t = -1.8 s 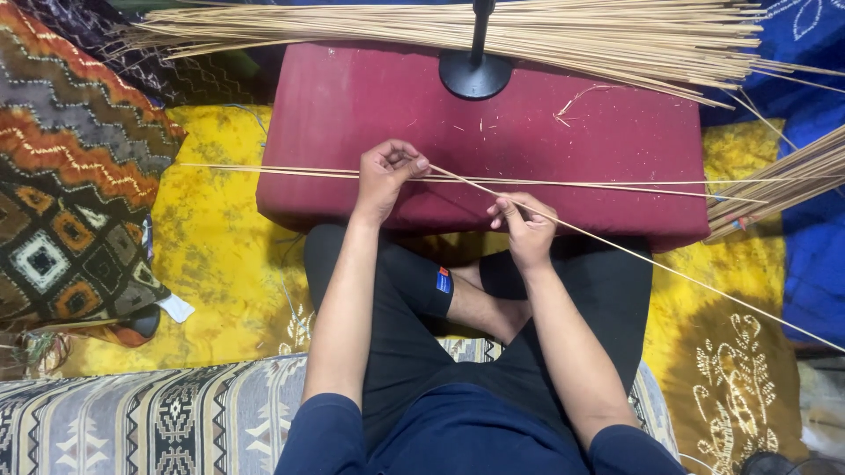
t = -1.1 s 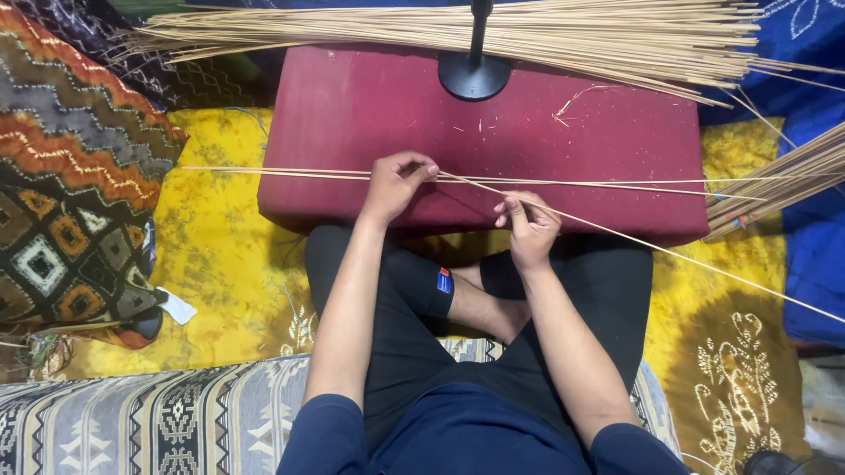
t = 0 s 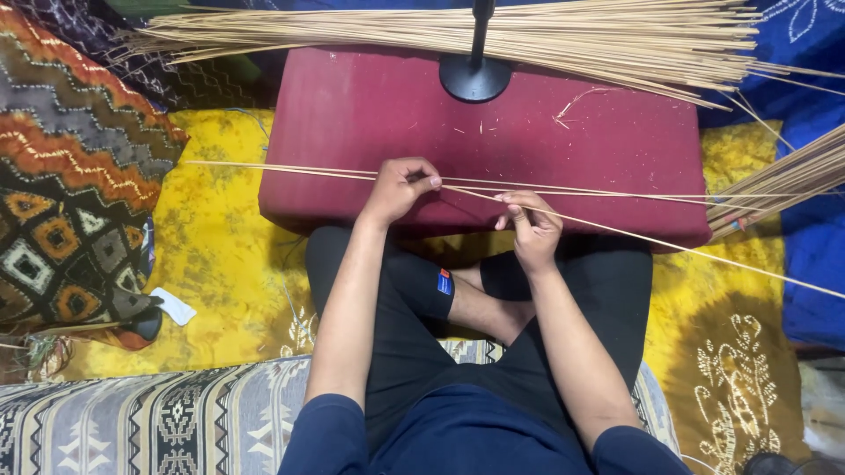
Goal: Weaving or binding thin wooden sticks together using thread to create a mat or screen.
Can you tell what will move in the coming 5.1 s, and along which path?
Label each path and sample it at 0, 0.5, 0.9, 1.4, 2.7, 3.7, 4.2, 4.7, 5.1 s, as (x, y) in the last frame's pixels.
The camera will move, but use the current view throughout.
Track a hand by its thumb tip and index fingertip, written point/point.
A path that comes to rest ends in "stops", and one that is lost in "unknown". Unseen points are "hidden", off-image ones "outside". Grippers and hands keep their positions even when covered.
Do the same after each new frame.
thin wooden stick: (639, 236) (639, 239) (617, 290) (611, 296) (606, 301) (601, 309) (582, 296) (567, 291) (572, 273)
left hand: (442, 180)/(442, 182) (438, 177)/(438, 180) (429, 163)/(429, 166) (427, 159)/(429, 165) (425, 156)/(427, 162) (427, 158)/(423, 164) stops
right hand: (511, 201)/(505, 201) (507, 202)/(501, 203) (488, 211)/(485, 207) (485, 211)/(480, 206) (483, 206)/(475, 216) (486, 208)/(475, 213) (486, 207)/(477, 208) (502, 198)/(491, 195) (521, 195)/(508, 188)

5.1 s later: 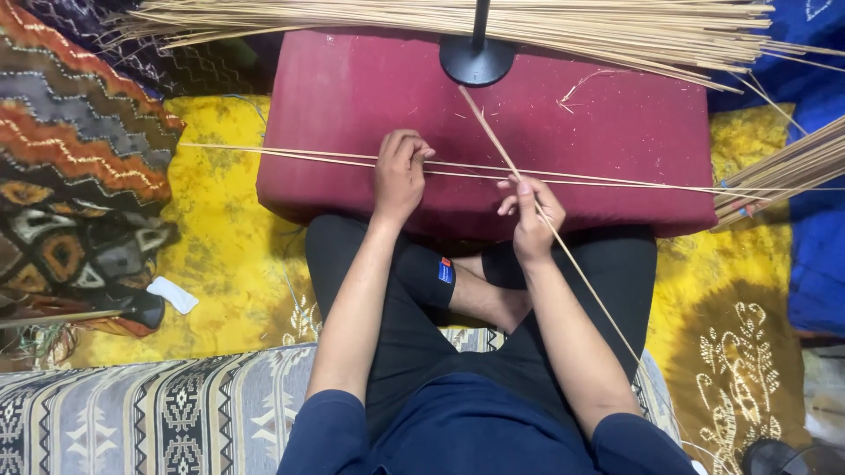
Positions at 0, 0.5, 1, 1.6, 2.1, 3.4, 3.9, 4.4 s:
thin wooden stick: (574, 263) (585, 261) (589, 261) (592, 267) (604, 283) (591, 271) (579, 278) (559, 298)
left hand: (432, 147)/(425, 154) (395, 134)/(399, 141) (365, 132)/(377, 140) (382, 131)/(398, 154) (420, 139)/(425, 145) (392, 126)/(403, 145) (383, 126)/(399, 146) (393, 126)/(405, 150)
right hand: (523, 183)/(511, 176) (533, 181)/(523, 178) (529, 182)/(521, 183) (515, 185)/(510, 186) (485, 202)/(482, 207) (495, 211)/(481, 213) (492, 251)/(466, 238) (475, 226)/(471, 211)

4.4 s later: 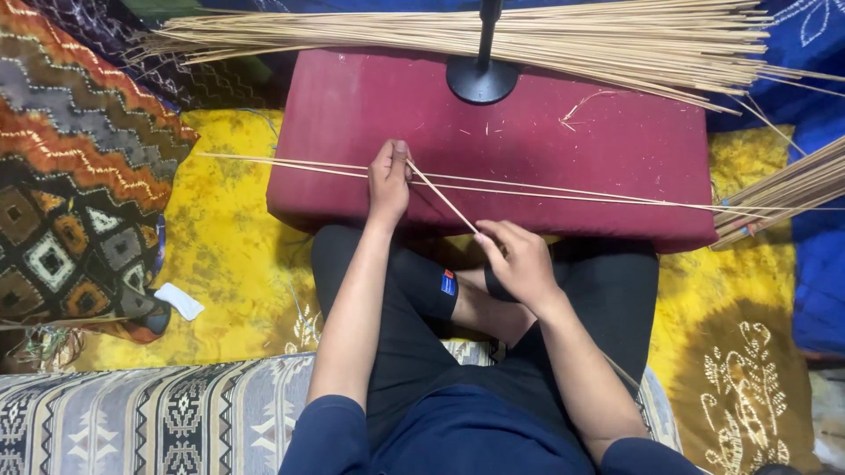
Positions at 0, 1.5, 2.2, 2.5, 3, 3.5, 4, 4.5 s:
thin wooden stick: (561, 310) (534, 302) (534, 297) (534, 297) (533, 299) (529, 303) (533, 300) (536, 301)
left hand: (401, 140)/(413, 163) (437, 158)/(439, 169) (430, 159)/(436, 170) (429, 158)/(435, 171) (430, 157)/(435, 164) (428, 153)/(430, 154) (425, 151)/(426, 164) (428, 154)/(431, 164)
right hand: (479, 237)/(475, 223) (477, 221)/(467, 217) (480, 217)/(468, 217) (481, 217)/(471, 218) (476, 219)/(469, 218) stops

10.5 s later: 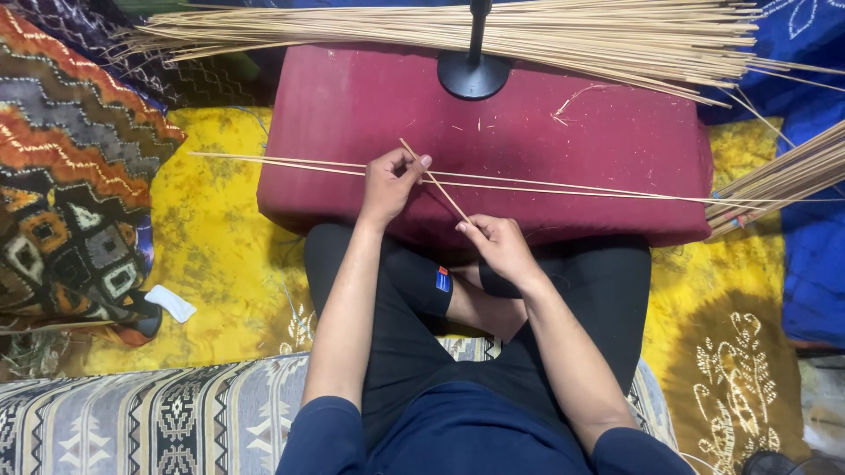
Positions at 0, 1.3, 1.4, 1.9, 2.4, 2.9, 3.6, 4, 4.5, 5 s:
thin wooden stick: (531, 298) (533, 292) (532, 293) (543, 285) (546, 285) (569, 263) (577, 244) (575, 241) (578, 247) (512, 263)
left hand: (429, 157)/(425, 169) (424, 151)/(420, 165) (425, 152)/(420, 166) (425, 151)/(419, 166) (424, 151)/(418, 165) (419, 147)/(414, 162) (414, 143)/(410, 156) (418, 146)/(412, 153) (425, 144)/(410, 150) (431, 144)/(433, 133)
right hand: (463, 227)/(457, 230) (464, 229)/(462, 213) (466, 227)/(466, 216) (471, 217)/(468, 209) (470, 213)/(466, 205) (474, 202)/(470, 193) (473, 186)/(469, 179) (472, 185)/(467, 178) (474, 179)/(473, 175) (448, 180)/(449, 171)

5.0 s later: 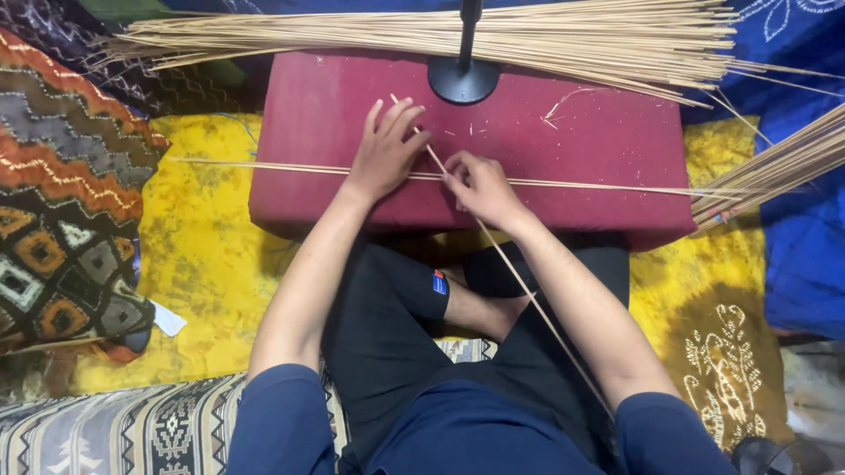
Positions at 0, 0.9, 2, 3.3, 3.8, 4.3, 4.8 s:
thin wooden stick: (508, 264) (497, 246) (502, 252) stops
left hand: (425, 147)/(426, 136) (419, 127)/(409, 108) (425, 134)/(410, 124) (423, 134)/(411, 121) (422, 134)/(411, 121) (423, 132)/(412, 119) (403, 119)/(401, 114)

